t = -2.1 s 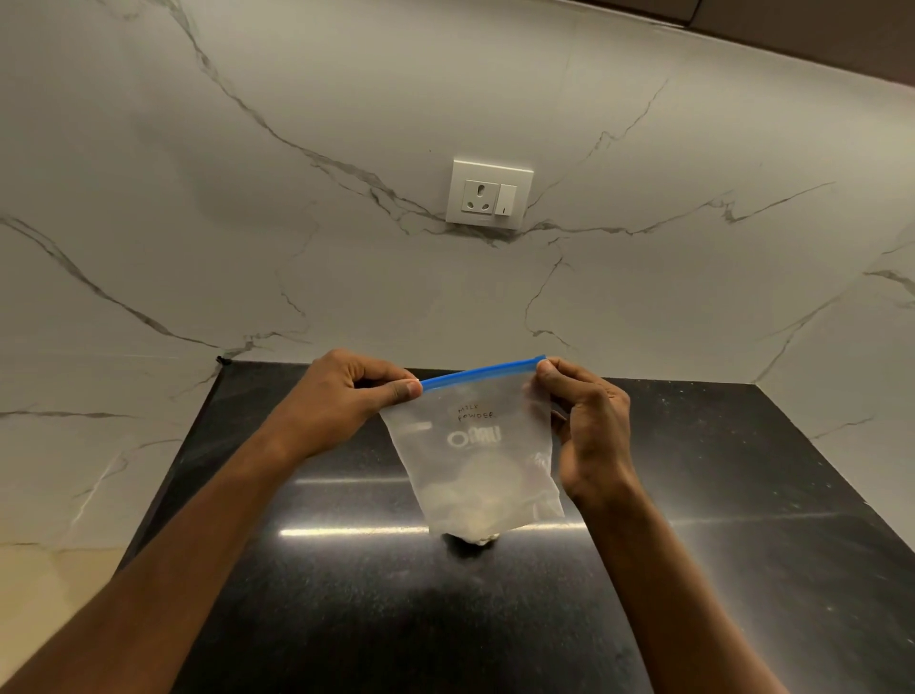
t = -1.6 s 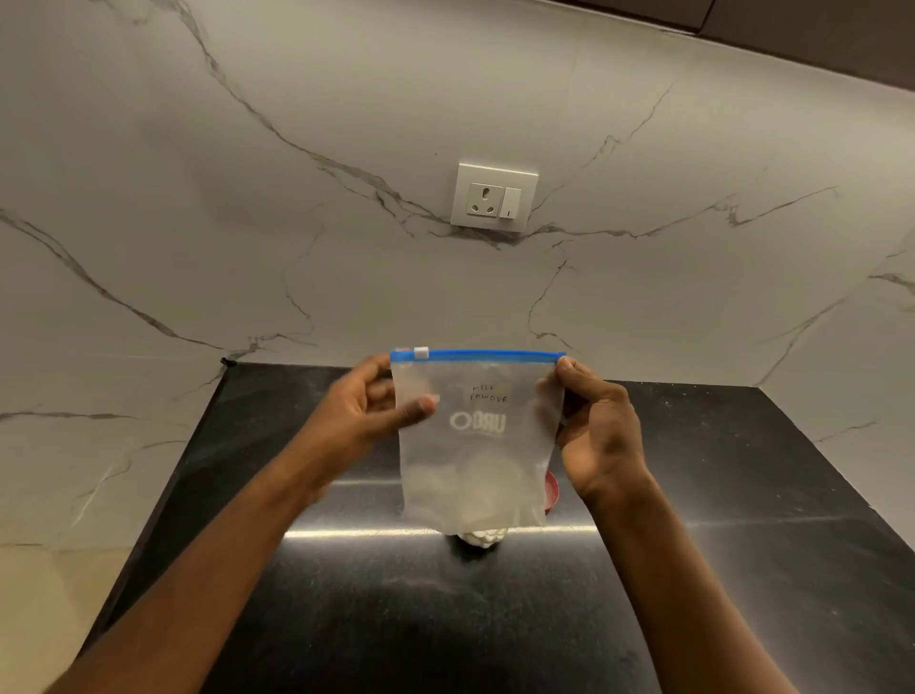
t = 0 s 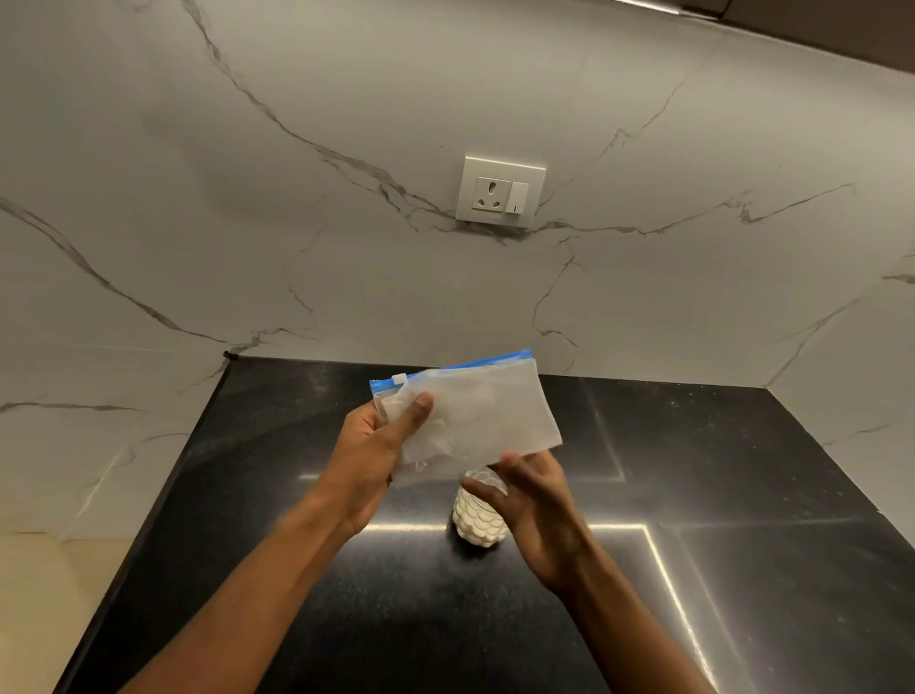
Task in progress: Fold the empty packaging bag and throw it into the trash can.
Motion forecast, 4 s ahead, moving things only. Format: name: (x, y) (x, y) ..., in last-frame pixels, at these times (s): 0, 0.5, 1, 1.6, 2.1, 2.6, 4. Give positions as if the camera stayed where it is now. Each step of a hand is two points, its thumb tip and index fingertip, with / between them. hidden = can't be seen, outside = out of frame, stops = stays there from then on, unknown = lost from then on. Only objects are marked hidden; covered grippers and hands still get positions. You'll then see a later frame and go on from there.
clear zip bag with blue seal: (469, 418) (464, 428) (446, 445) (434, 434) (448, 457) (435, 444) outside
left hand: (425, 398)/(435, 394) (453, 421)/(457, 417) (417, 390)/(462, 413) (421, 419)/(428, 405) (415, 441)/(443, 436) (423, 447)/(399, 416) outside
right hand: (495, 450)/(490, 421) (477, 420)/(478, 403) (452, 456)/(453, 402) (457, 424)/(440, 413) (458, 445)/(443, 435) (466, 452)/(440, 447) outside

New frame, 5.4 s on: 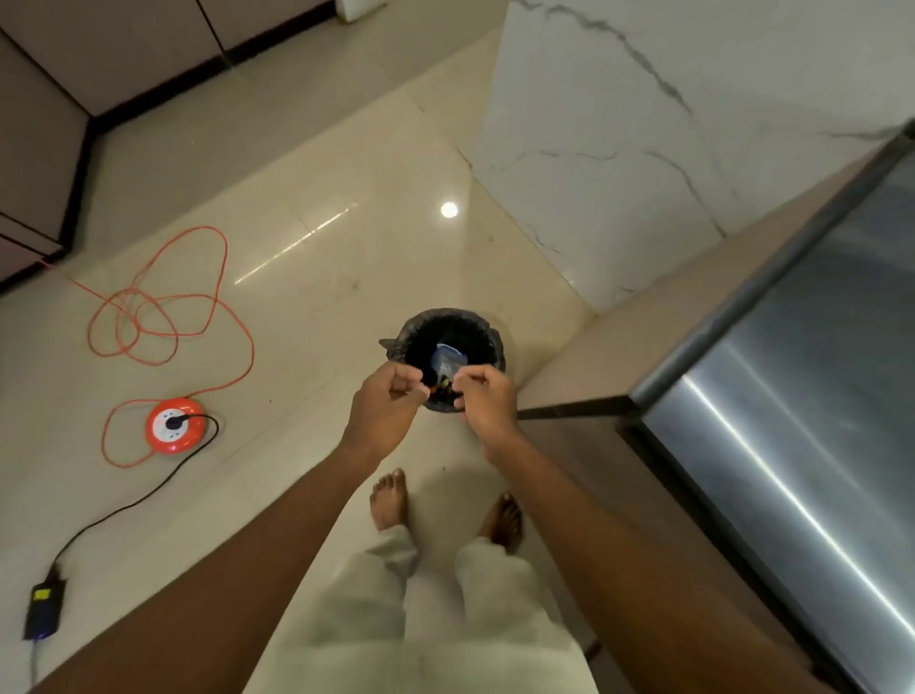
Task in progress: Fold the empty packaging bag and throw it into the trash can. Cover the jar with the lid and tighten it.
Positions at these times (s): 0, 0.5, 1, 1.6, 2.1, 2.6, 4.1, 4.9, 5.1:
left hand: (423, 391)/(422, 383) (540, 406)/(548, 395) outside outside outside outside outside outside outside
right hand: (462, 383)/(456, 379) (630, 425)/(618, 417) outside outside outside outside outside outside outside

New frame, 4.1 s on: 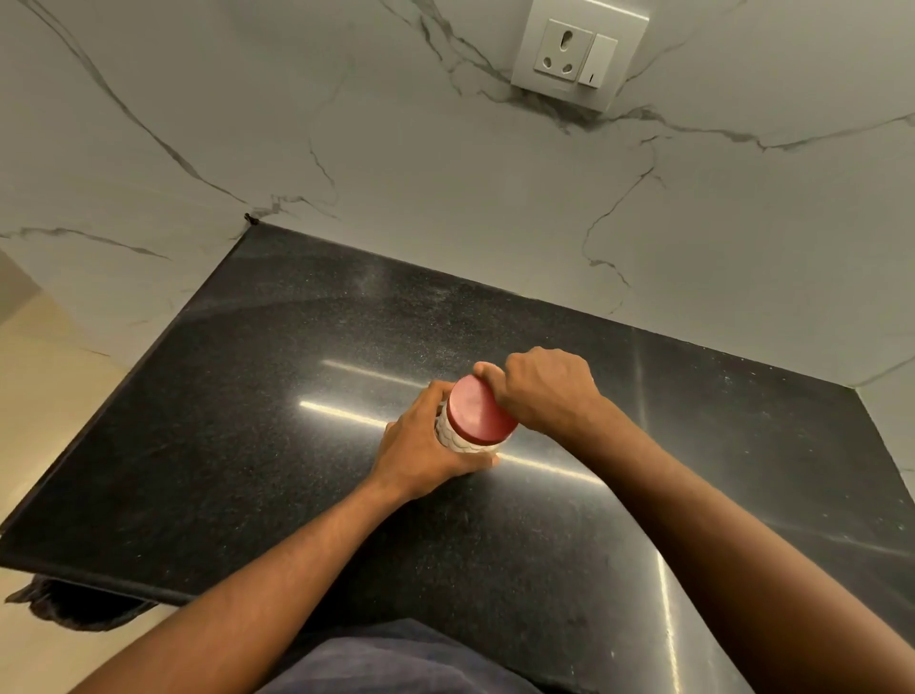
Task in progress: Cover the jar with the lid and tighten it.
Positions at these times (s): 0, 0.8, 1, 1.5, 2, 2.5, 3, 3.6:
clear textured jar of white powder: (466, 428) (466, 430) (463, 431) (468, 430) (464, 430) (466, 429) (474, 430) (447, 389)
red round jar lid: (482, 408) (482, 414) (479, 415) (480, 407) (478, 411) (479, 413) (483, 411) (456, 360)
left hand: (500, 462)/(465, 393) (503, 462)/(470, 389) (502, 464)/(468, 389) (507, 463)/(468, 398) (507, 464)/(466, 396) (505, 466)/(465, 395) (504, 462)/(464, 392) (433, 414)/(424, 360)
right hand: (477, 367)/(513, 387) (447, 371)/(501, 379) (485, 452)/(440, 388) (444, 399)/(514, 406) (466, 439)/(460, 379) (462, 449)/(466, 365) (456, 457)/(492, 363) (421, 407)/(469, 354)

